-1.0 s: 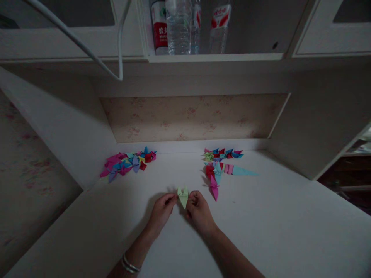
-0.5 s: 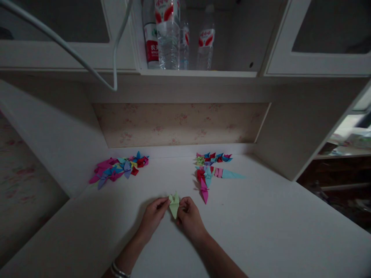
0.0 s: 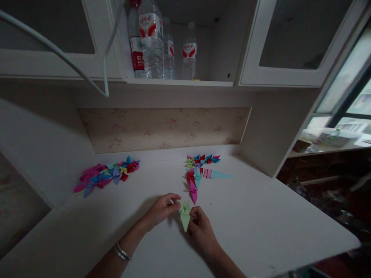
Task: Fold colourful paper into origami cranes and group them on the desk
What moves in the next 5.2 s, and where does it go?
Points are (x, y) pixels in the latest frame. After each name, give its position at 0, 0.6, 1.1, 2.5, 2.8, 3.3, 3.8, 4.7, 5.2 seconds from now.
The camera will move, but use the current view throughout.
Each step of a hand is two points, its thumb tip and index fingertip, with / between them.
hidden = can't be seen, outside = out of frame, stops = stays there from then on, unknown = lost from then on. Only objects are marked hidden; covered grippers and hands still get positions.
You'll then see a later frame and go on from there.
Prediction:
light green paper crane: (185, 215) (209, 206) (211, 182) (205, 181) stops
left hand: (181, 205)/(181, 200) (205, 196)/(207, 199) (210, 175)/(210, 177) (200, 172)/(199, 177) (174, 193)/(176, 198) (155, 200)/(158, 202) (156, 207)/(161, 208) (154, 206)/(158, 211) (150, 202)/(151, 200)

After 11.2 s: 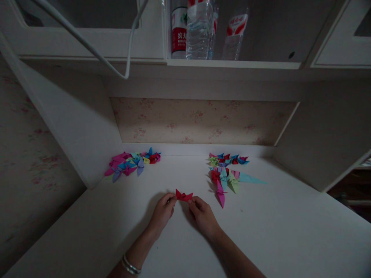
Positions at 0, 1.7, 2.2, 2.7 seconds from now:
right hand: (189, 200)/(189, 208) (190, 197)/(188, 197) (193, 195)/(189, 200) (196, 195)/(194, 199)

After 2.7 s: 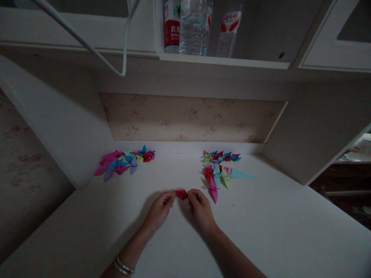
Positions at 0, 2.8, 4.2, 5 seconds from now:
small red paper crane: (181, 195) (245, 156) stops
lavender paper crane: (133, 165) (133, 165) (133, 158) (167, 178)
left hand: (176, 196)/(177, 198) (175, 197)/(176, 201) (137, 166)/(138, 163) (167, 175)/(163, 168)
right hand: (190, 192)/(188, 196) (249, 159)/(248, 158) (193, 211)/(191, 219) (198, 200)/(196, 202)

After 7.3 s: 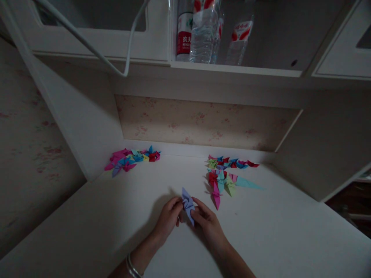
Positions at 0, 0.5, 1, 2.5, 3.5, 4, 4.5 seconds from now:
left hand: (185, 202)/(186, 204) (187, 203)/(187, 201) (191, 208)/(190, 199) (188, 204)/(189, 203) (190, 207)/(190, 208) (190, 205)/(189, 207) (189, 204)/(189, 206)
right hand: (193, 210)/(190, 199) (194, 208)/(191, 203) (195, 208)/(193, 203) (191, 214)/(190, 200) (190, 216)/(190, 198) stops

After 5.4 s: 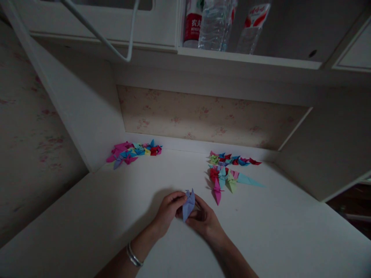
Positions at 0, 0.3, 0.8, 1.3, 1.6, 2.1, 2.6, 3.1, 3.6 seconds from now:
lavender paper crane: (189, 204) (191, 204) (193, 201) (193, 201) (193, 204) (193, 205) (193, 206) (193, 205) (216, 208)
left hand: (188, 197)/(188, 199) (190, 198)/(190, 201) (191, 200)/(191, 203) (190, 200)/(190, 203) (190, 201)/(191, 203) (192, 202)/(191, 205) (192, 203)/(191, 206) (191, 202)/(190, 202) (216, 203)/(217, 205)
right hand: (187, 222)/(188, 194) (189, 211)/(189, 195) (194, 206)/(196, 194) (194, 208)/(196, 193) (192, 209)/(192, 195) (193, 212)/(192, 195) (192, 212)/(190, 197) (193, 212)/(193, 199) (216, 218)/(215, 198)

